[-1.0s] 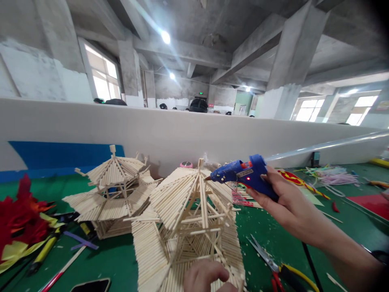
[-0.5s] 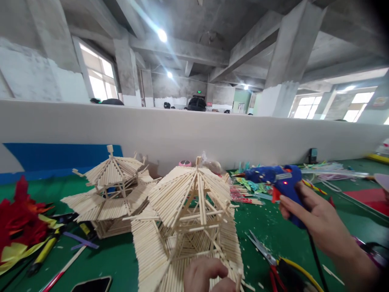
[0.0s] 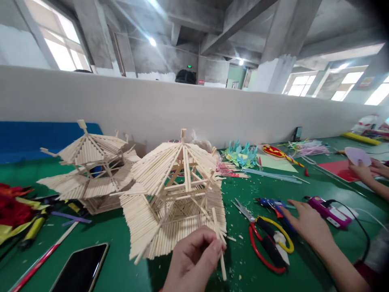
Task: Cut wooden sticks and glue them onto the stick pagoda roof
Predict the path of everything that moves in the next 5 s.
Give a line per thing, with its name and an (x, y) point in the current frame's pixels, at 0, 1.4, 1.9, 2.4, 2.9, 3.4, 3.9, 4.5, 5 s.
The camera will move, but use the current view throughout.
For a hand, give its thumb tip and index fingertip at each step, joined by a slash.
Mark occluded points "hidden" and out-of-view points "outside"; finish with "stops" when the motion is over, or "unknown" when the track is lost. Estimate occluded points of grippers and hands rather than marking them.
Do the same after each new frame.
blue hot glue gun: (278, 209) (268, 203) stops
short wooden stick: (219, 243) (225, 208) (212, 226) (202, 166) (192, 175) (192, 173) (190, 175) (189, 176) (187, 175)
right hand: (280, 205)/(284, 203) (225, 207)/(226, 215) (218, 242)/(208, 247) (197, 148)/(199, 156) (188, 158)/(188, 149) (189, 161)/(190, 156) (192, 165)/(189, 160) stops

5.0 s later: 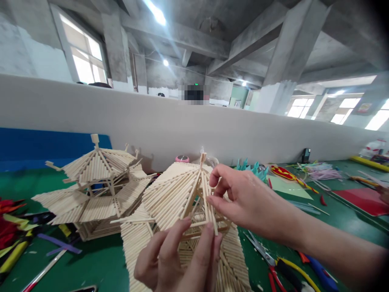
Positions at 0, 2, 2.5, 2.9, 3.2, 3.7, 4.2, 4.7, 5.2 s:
short wooden stick: (212, 211) (212, 207) (212, 206) (212, 205) (211, 202) stops
right hand: (217, 198)/(217, 193) (222, 191)/(216, 204) (222, 191)/(216, 203) (222, 191)/(237, 209) (222, 190)/(242, 205) (222, 192)/(226, 208) (221, 187)/(206, 192) (221, 187)/(211, 200) (220, 182)/(206, 182)

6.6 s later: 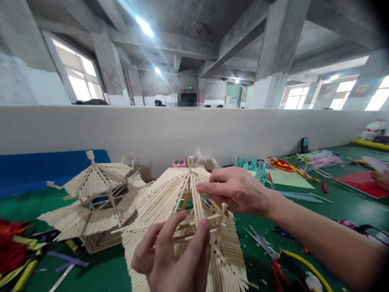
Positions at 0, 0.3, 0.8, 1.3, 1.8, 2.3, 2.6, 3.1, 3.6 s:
left hand: (194, 229)/(203, 221) (193, 229)/(202, 221) (192, 228)/(202, 221) (193, 228)/(202, 222) (199, 228)/(196, 219) (199, 229)/(198, 218) (197, 229)/(195, 220) stops
right hand: (213, 195)/(197, 192) (212, 195)/(197, 192) (213, 195)/(197, 192) (200, 179)/(204, 183) (197, 180)/(204, 184) stops

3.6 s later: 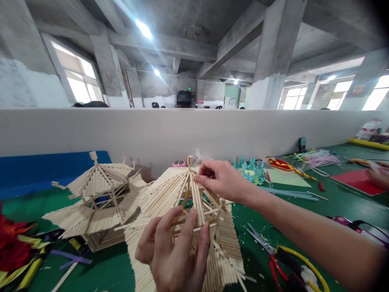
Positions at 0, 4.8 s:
short wooden stick: (200, 203) (199, 191)
left hand: (198, 224)/(194, 213) (196, 221)/(206, 212)

